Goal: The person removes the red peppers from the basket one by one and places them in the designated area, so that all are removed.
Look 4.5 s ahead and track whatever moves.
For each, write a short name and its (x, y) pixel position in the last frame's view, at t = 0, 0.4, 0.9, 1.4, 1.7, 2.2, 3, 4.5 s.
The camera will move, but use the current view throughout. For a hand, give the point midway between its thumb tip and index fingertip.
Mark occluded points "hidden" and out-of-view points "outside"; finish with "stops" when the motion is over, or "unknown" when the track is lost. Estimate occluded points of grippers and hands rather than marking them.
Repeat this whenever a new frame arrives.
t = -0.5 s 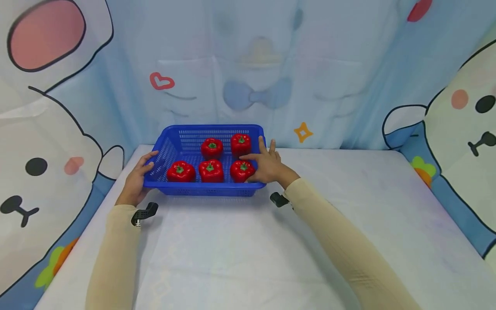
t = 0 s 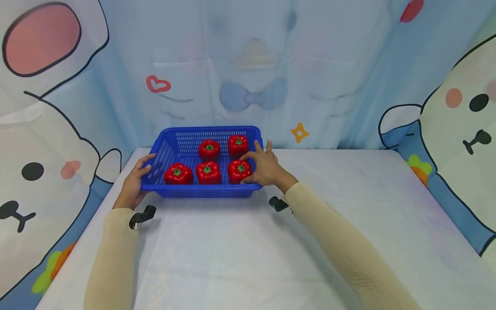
red bell pepper: (239, 171) (242, 165) (253, 147) (271, 137) (284, 139) (287, 145) stops
right hand: (255, 170) (257, 163) (267, 147) (284, 136) (297, 137) (302, 143) (294, 133) (223, 169)

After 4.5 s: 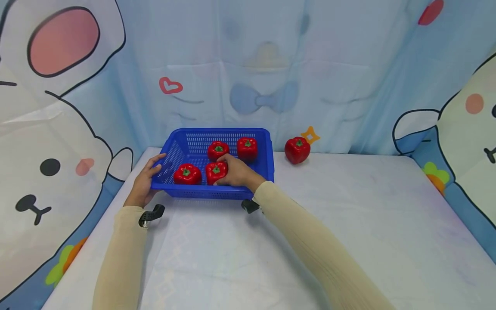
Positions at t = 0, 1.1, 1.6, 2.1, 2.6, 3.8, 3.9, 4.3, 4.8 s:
red bell pepper: (217, 173) (227, 153) (259, 147) (300, 145) (331, 145) (337, 151) stops
right hand: (232, 171) (240, 152) (269, 144) (310, 140) (341, 140) (351, 144) (351, 141) (313, 129) (269, 143)

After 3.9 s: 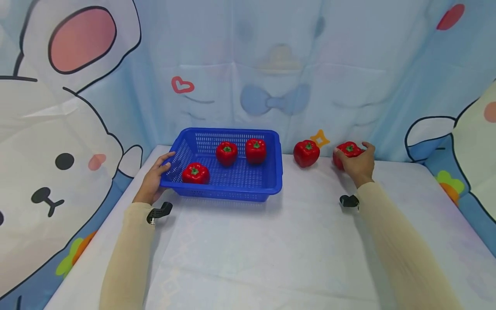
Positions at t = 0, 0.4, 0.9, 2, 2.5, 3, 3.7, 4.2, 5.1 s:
red bell pepper: (256, 151) (256, 151) (256, 151) (254, 150) (252, 153) (256, 144) (287, 133) (328, 133) (387, 149)
right hand: (362, 146) (323, 132) (277, 145) (268, 147) (266, 151) (268, 143) (302, 131) (342, 132) (404, 143)

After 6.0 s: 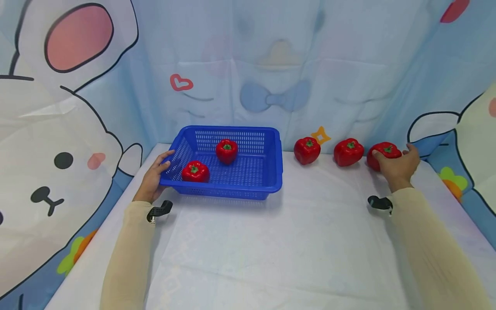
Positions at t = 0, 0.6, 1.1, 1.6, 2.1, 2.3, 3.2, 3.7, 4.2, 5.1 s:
red bell pepper: (195, 172) (195, 172) (195, 172) (194, 171) (194, 170) (194, 170) (208, 152) (247, 152) (290, 158) (306, 171)
right hand: (403, 147) (283, 152) (222, 164) (215, 163) (214, 164) (214, 166) (223, 149) (263, 148) (306, 153) (324, 165)

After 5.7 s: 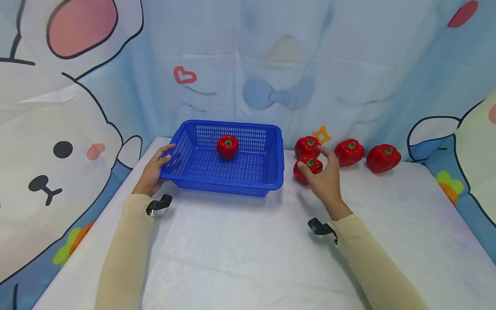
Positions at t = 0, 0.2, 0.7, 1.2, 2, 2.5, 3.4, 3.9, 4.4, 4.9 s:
red bell pepper: (227, 147) (227, 147) (227, 147) (226, 147) (227, 147) (227, 144) (249, 150) (294, 174) (349, 164) (351, 176)
right hand: (320, 156) (296, 146) (248, 131) (243, 140) (244, 141) (243, 137) (262, 145) (307, 170) (363, 159) (367, 170)

